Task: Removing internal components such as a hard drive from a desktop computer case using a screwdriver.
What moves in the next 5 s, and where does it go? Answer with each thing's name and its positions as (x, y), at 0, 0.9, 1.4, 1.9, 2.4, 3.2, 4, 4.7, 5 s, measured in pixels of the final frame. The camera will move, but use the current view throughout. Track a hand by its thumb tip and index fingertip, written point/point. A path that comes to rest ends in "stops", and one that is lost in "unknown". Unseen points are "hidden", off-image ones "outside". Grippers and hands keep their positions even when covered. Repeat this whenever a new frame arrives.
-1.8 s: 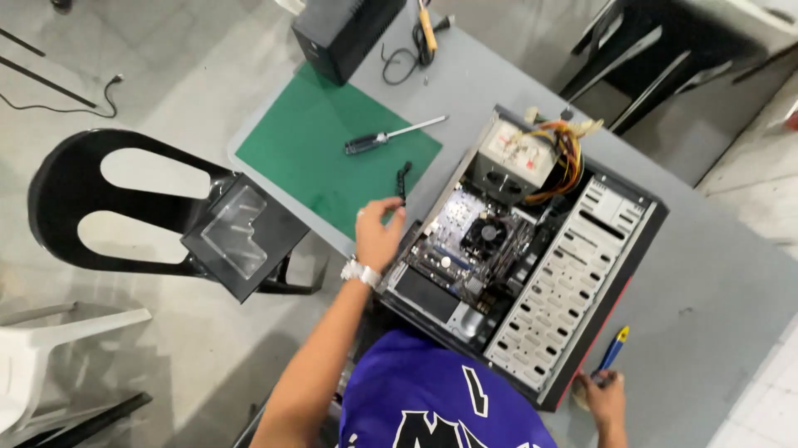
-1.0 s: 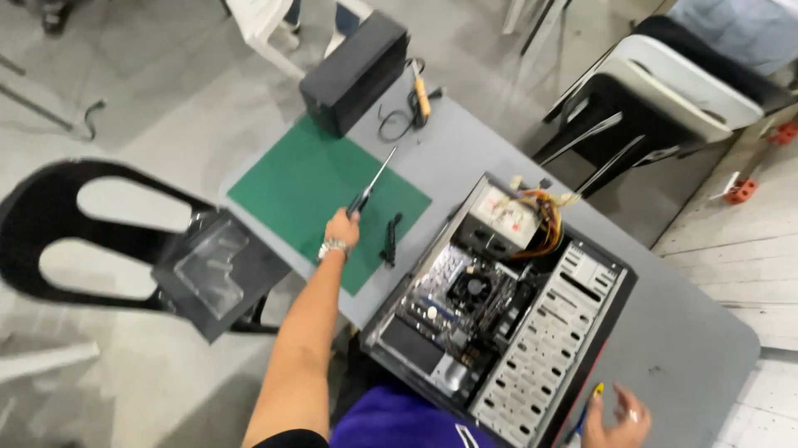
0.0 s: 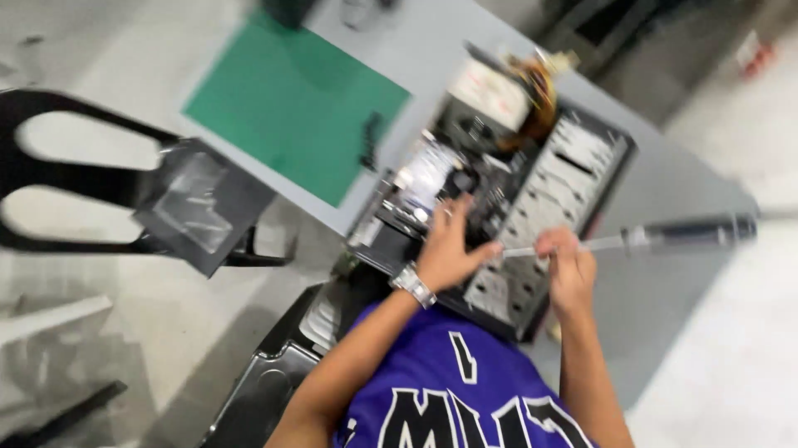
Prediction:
screwdriver with black and clear handle: (636, 238) (621, 263) (606, 268) (610, 268) (554, 255) (564, 249) (567, 255) (564, 248) (564, 245)
left hand: (500, 251)/(472, 198) (516, 257)/(520, 244) (516, 259)/(519, 245) (516, 258)/(519, 244) (515, 257)/(521, 244) (526, 251)/(521, 248) (529, 258)/(538, 249) (531, 255)/(530, 249) (531, 260)/(541, 234)
right hand: (571, 238)/(544, 257) (565, 249)/(549, 257) (555, 250)/(545, 258) (557, 250)/(543, 257) (528, 254)/(526, 229) (543, 245)/(547, 239) (549, 244)/(555, 243) (552, 248)/(550, 234) (550, 246)/(550, 240)

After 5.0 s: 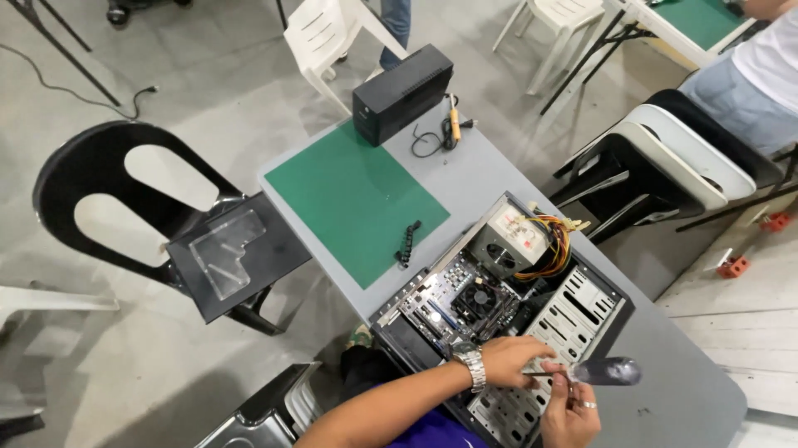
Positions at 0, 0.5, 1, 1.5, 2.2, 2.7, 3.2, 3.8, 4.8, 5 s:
screwdriver with black and clear handle: (579, 372) (580, 375) (582, 374) (574, 368) (579, 378) (639, 421) outside (628, 445) (588, 435) hidden
left hand: (540, 386)/(552, 364) (528, 380)/(533, 371) (530, 380)/(531, 375) (539, 382)/(555, 369) (537, 383)/(532, 368) (529, 371)/(519, 376) (530, 377)/(527, 374) (529, 375)/(521, 378) (450, 329)/(457, 327) (430, 327)/(443, 322)
right hand: (562, 374)/(562, 369) (563, 377)/(559, 374) (563, 377)/(567, 364) (563, 378)/(562, 376) (559, 372)/(568, 374) (606, 397)/(609, 390) (638, 439)/(643, 430) (600, 447)/(603, 439) (587, 435)/(576, 431) (538, 441)/(544, 437)

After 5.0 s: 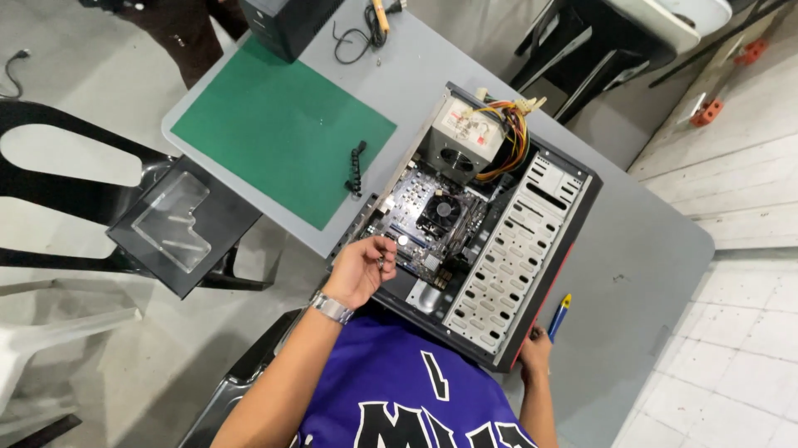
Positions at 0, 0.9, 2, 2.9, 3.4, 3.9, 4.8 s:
black coiled cable: (355, 168) (355, 168) (355, 168) (326, 162) hidden hidden (598, 314)
hard drive with green circuit board: hidden (460, 263) (276, 210) (263, 161) (576, 209) (641, 248) (650, 247)
left hand: (382, 258)/(394, 251) (453, 271)/(446, 257) (260, 229)/(256, 231) (247, 186)/(239, 203) (481, 250)/(478, 239) (447, 296)/(463, 292) (536, 289)/(525, 270)
right hand: (518, 328)/(524, 323) (547, 321)/(543, 316) (414, 202)/(420, 190) (334, 163)/(318, 161) (598, 197)/(606, 187) (653, 239)/(657, 245) (574, 301)/(584, 283)

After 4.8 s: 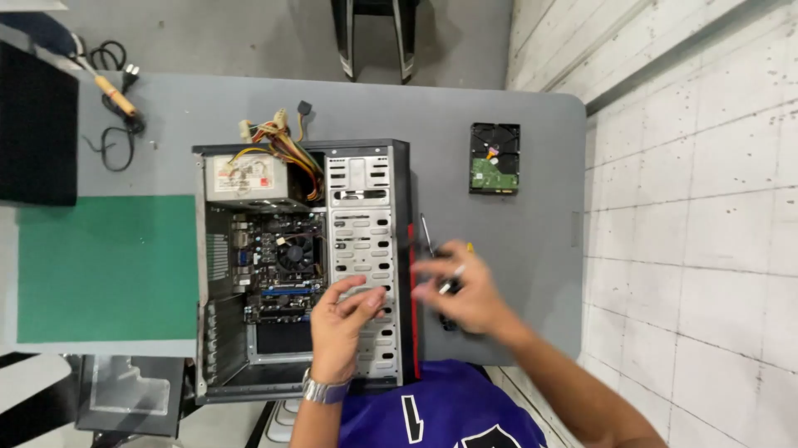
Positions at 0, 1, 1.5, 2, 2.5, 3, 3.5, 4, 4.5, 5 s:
screwdriver with black and clear handle: (435, 259) (435, 259) (435, 259) (435, 259) (448, 280) (455, 290) (492, 286) hidden hidden hidden
black coiled cable: (450, 281) (503, 111) (501, 139) (506, 148) (511, 157) stops
left hand: (379, 298)/(367, 280) (214, 369)/(190, 364) (228, 367)/(188, 364) (231, 369)/(193, 360) (234, 371)/(199, 363) (210, 356)/(212, 355) (197, 355)/(208, 340) (196, 360)/(205, 353) (184, 358)/(179, 346) (191, 338)/(199, 331)
right hand: (420, 286)/(420, 262) (488, 134)/(495, 122) (481, 162)/(496, 139) (472, 174)/(504, 143) (404, 264)/(420, 232) (445, 282)/(461, 264) (505, 273)/(512, 256) (465, 288)/(464, 289) (423, 286)/(424, 284) (367, 261)/(383, 237)

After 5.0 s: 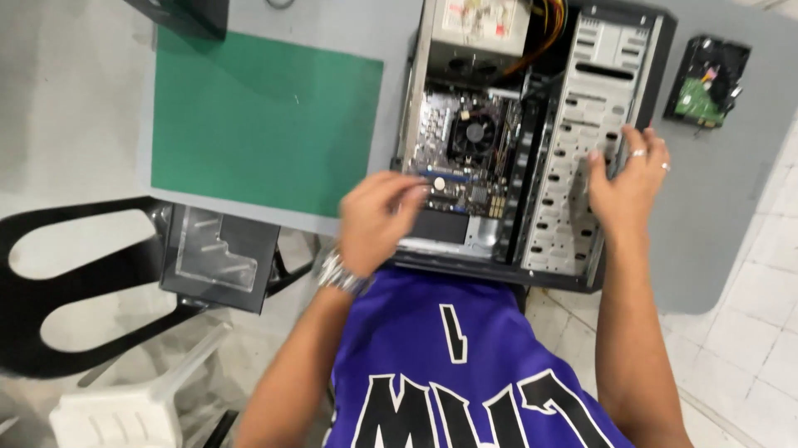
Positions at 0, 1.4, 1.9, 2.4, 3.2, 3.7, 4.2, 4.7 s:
silver coin cell battery: (439, 184) (439, 184) (439, 184) (439, 184) hidden hidden hidden (408, 209)
left hand: (419, 191)/(418, 186) (412, 172)/(414, 169) (421, 176)/(415, 165) (421, 177)/(417, 170) (446, 185)/(440, 189) (454, 184)/(443, 194) (470, 187)/(480, 173) (397, 225)/(390, 199)
right hand: (589, 156)/(617, 132) (571, 170)/(600, 146) (576, 170)/(601, 145) (575, 170)/(600, 146) (568, 179)/(596, 150) (567, 177)/(595, 148) (566, 181)/(593, 151) (432, 187)/(416, 195)

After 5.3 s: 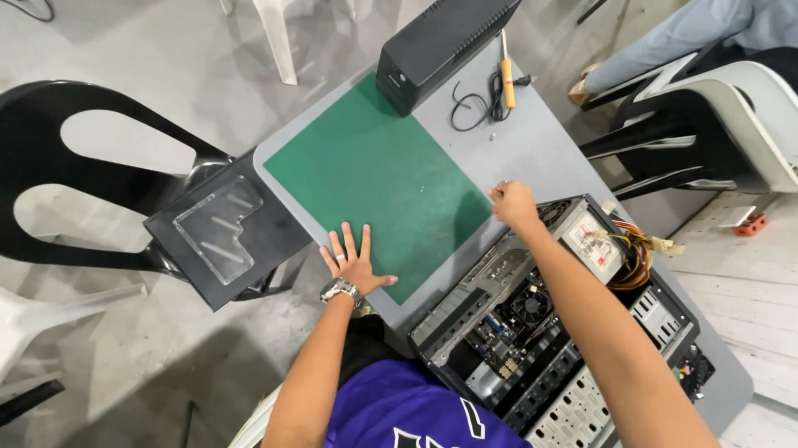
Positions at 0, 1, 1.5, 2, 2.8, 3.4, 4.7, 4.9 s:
silver coin cell battery: (493, 195) (473, 168) (469, 166) (498, 183) stops
left hand: (397, 282)/(366, 229) (394, 279)/(363, 226) (451, 168)/(452, 163) (468, 196)/(478, 191) (415, 258)/(406, 227) (447, 235)/(443, 222) (557, 302)/(548, 298) (551, 299)/(547, 297)
right hand: (492, 192)/(495, 200) (547, 299)/(547, 290) (596, 386)/(630, 378) (594, 379)/(630, 373) (520, 366)/(527, 352) (478, 353)/(491, 347) (489, 340)/(493, 347) (486, 340)/(491, 346)

